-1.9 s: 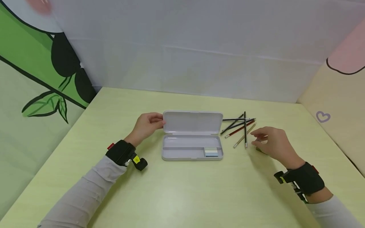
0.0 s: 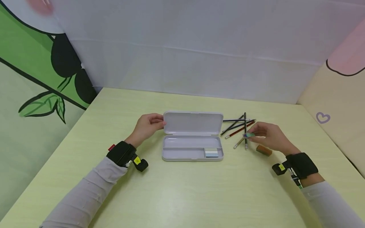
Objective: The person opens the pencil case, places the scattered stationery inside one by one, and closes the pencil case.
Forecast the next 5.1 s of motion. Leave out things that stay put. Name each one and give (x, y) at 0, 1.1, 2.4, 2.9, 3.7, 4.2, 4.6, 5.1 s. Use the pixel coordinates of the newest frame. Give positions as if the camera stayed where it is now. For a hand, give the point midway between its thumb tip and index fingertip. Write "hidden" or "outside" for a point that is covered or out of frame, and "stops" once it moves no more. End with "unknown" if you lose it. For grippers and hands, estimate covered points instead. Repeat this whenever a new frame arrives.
green and purple eraser: (249, 135) (195, 138) (169, 148) stops
beige eraser: (265, 135) (265, 135) (265, 135) (265, 135) (265, 135) (265, 135) (263, 139) (261, 142)
right hand: (243, 137) (193, 138) (166, 148) (166, 149) (167, 149) (214, 134) (240, 132) (255, 139)

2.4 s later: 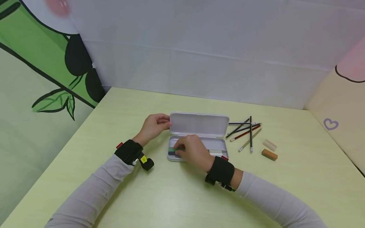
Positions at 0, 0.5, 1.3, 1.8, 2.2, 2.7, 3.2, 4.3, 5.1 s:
beige eraser: (270, 145) (270, 145) (270, 145) (270, 145) (268, 148) (266, 150) (265, 149) (229, 135) (198, 150)
right hand: (170, 151) (170, 152) (171, 151) (218, 140) (245, 139) (260, 147) (260, 149) (223, 136) (191, 150)

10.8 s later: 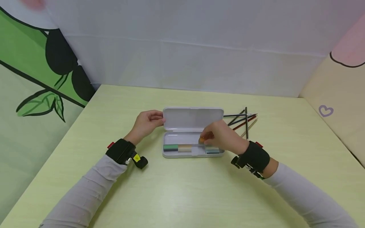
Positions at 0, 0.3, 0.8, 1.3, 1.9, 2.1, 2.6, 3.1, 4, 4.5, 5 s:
orange-brown eraser: (202, 140) (197, 142) (195, 145) (195, 147) (195, 147) (199, 147) stops
dark navy pencil: (234, 115) (234, 115) (234, 115) (234, 115) (234, 115) (234, 115) (234, 115) (234, 115) (237, 115) (237, 104) (223, 98)
right hand: (197, 142) (192, 144) (190, 146) (189, 148) (189, 148) (195, 142) (231, 120) (239, 114) (234, 114) (236, 108) (224, 104)

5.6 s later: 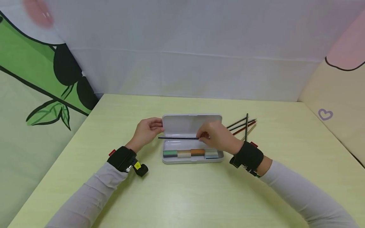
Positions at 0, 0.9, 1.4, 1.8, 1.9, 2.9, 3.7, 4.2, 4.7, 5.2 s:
dark navy pencil: (184, 138) (189, 147) (190, 148) hidden hidden hidden hidden hidden hidden hidden
black pencil: (236, 124) (236, 124) (236, 124) (236, 124) (236, 124) (236, 124) (230, 127) (228, 123) (227, 109) (209, 112)
right hand: (194, 138) (197, 146) (196, 147) (198, 141) (198, 141) (229, 120) (228, 121) (224, 122) (223, 110) (206, 112)

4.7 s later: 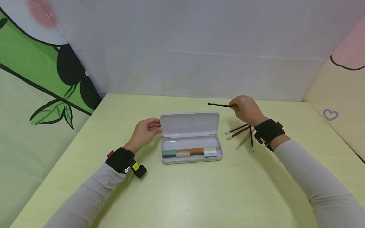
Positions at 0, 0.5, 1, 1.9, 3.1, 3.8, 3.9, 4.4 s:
black pencil: (229, 106) (211, 108) (192, 127) hidden (189, 146) stops
black pencil with silver end: (251, 134) (251, 134) (251, 134) (251, 134) hidden (250, 128) (250, 128) (249, 119)
right hand: (225, 107) (208, 110) (191, 128) unknown

